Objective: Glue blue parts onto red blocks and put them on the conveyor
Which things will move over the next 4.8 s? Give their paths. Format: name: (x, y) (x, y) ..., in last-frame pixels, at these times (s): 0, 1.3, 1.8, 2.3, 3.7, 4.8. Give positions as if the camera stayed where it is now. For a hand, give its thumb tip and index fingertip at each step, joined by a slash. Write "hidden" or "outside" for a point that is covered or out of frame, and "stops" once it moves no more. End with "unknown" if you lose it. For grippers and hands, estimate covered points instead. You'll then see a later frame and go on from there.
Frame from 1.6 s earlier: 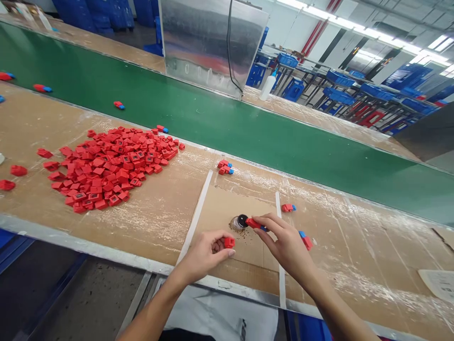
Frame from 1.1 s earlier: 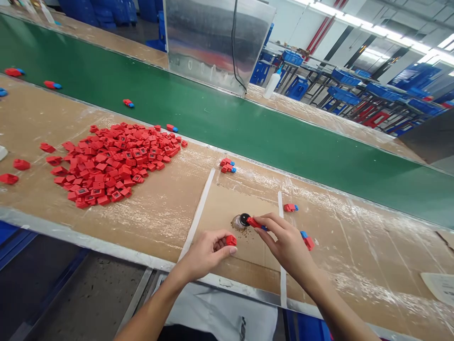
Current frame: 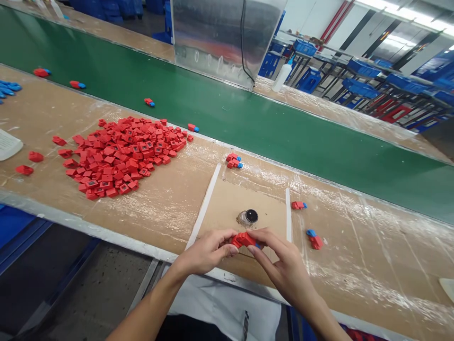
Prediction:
red piece with blue tip: (193, 128) (193, 128) (193, 128) (193, 128) (272, 211) (260, 212)
left hand: (238, 249)/(245, 248) (229, 240)/(233, 229) (115, 195)/(110, 193) (119, 196)/(106, 211) (240, 241)/(241, 233) (240, 244)/(239, 237)
right hand: (252, 246)/(246, 236) (269, 257)/(263, 248) unknown

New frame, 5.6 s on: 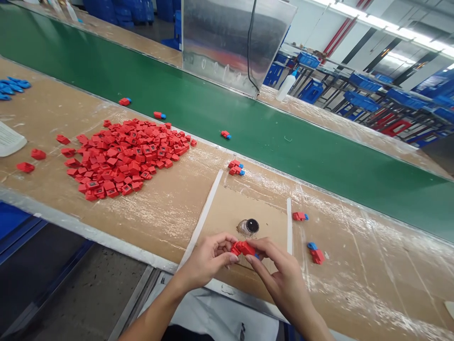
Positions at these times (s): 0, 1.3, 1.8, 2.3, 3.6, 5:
red hollow block: hidden hidden hidden hidden (217, 230) (232, 238)
red piece with blue tip: (226, 134) (226, 134) (226, 134) (226, 134) (291, 239) (265, 233)
left hand: (240, 257)/(242, 249) (115, 202)/(116, 203) (88, 196)/(84, 197) unknown

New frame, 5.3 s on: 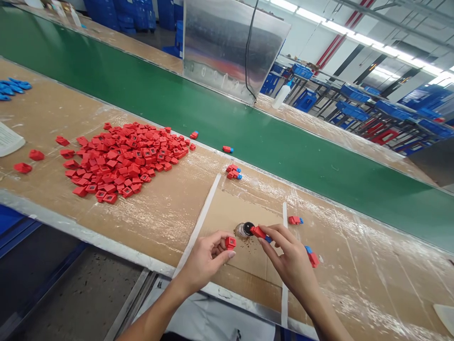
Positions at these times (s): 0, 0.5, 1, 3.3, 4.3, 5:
red piece with blue tip: (260, 233) (262, 226) (243, 250) hidden hidden hidden
red hollow block: hidden hidden hidden (123, 208) (231, 234) (231, 245)
red piece with blue tip: (228, 150) (228, 150) (228, 150) (228, 150) (286, 237) (260, 231)
left hand: (234, 251)/(236, 244) (235, 258)/(238, 249) (236, 259)/(240, 252) (133, 205)/(128, 205) (233, 239)/(235, 231) (235, 253)/(238, 247)
right hand: (262, 238)/(258, 229) (265, 234)/(262, 225) (248, 254)/(243, 242) (293, 172)/(288, 171) (281, 242)/(270, 229) (263, 237)/(256, 228)

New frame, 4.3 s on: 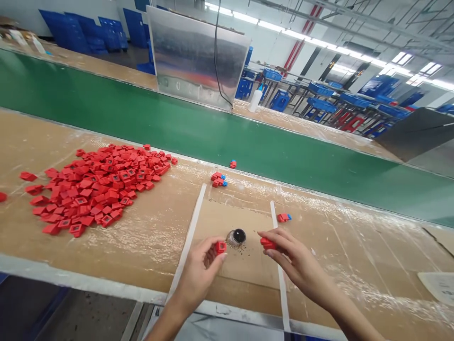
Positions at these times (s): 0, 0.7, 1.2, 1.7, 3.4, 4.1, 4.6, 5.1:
red hollow block: (221, 247) (222, 259) (223, 259) (225, 263) hidden hidden hidden hidden
red piece with blue tip: (269, 243) (239, 244) (236, 243) (223, 258) hidden hidden hidden hidden
red piece with blue tip: (233, 164) (233, 164) (233, 164) (233, 164) (233, 164) (233, 164) (302, 162) (295, 243)
left hand: (223, 252)/(225, 243) (227, 267)/(230, 259) (228, 266)/(231, 263) (230, 273)/(233, 262) (154, 257)/(157, 251) unknown
right hand: (269, 246)/(258, 235) (252, 244)/(245, 236) (253, 243)/(245, 235) (245, 258)/(237, 246) unknown

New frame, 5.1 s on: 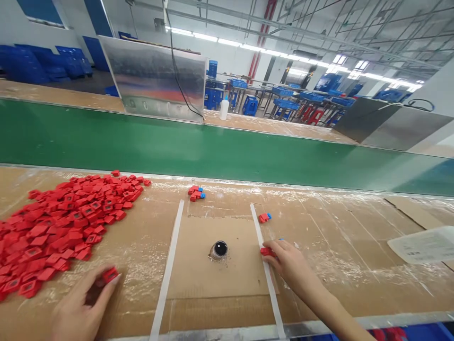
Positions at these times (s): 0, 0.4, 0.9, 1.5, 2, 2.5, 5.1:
red hollow block: (109, 276) (204, 272) (204, 284) (204, 284) (206, 288) (206, 291) hidden
red piece with blue tip: (267, 251) (249, 258) (223, 262) (218, 264) (217, 264) (214, 285) hidden
left hand: (115, 277)/(110, 271) (207, 279)/(208, 270) (209, 291)/(212, 283) (209, 292)/(210, 288) (211, 298)/(213, 289) (210, 301)/(216, 292) (115, 287)/(104, 281)
right hand: (268, 255)/(263, 252) (259, 255)/(253, 244) (235, 259)/(230, 253) (232, 260)/(227, 257) (231, 258)/(227, 253) (219, 290)/(212, 281) (288, 258)/(282, 255)

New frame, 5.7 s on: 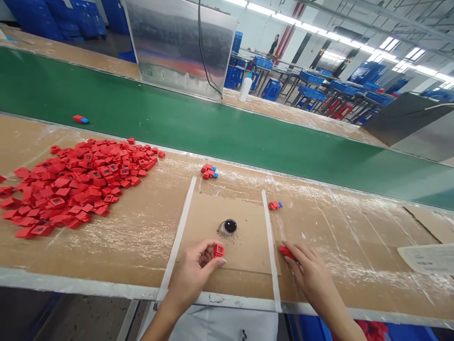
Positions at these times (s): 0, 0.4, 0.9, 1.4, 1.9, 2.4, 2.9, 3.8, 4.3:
red hollow block: (219, 250) (220, 254) (220, 257) (220, 258) (220, 257) (220, 259) (219, 265) hidden hidden
red piece with blue tip: (287, 252) (254, 228) (243, 231) (242, 231) (244, 230) (231, 258) (228, 265) hidden hidden
left hand: (226, 258)/(225, 252) (225, 262)/(224, 256) (228, 265)/(226, 259) (227, 265)/(226, 260) (225, 266)/(225, 258) (224, 266)/(229, 257) (223, 273)/(229, 271) (53, 249)/(53, 248) (71, 222)/(59, 235)
right hand: (287, 252)/(280, 243) (254, 231)/(246, 218) (243, 235)/(239, 227) (241, 235)/(237, 228) (243, 235)/(239, 226) (232, 263)/(227, 251) (232, 269)/(222, 268) unknown

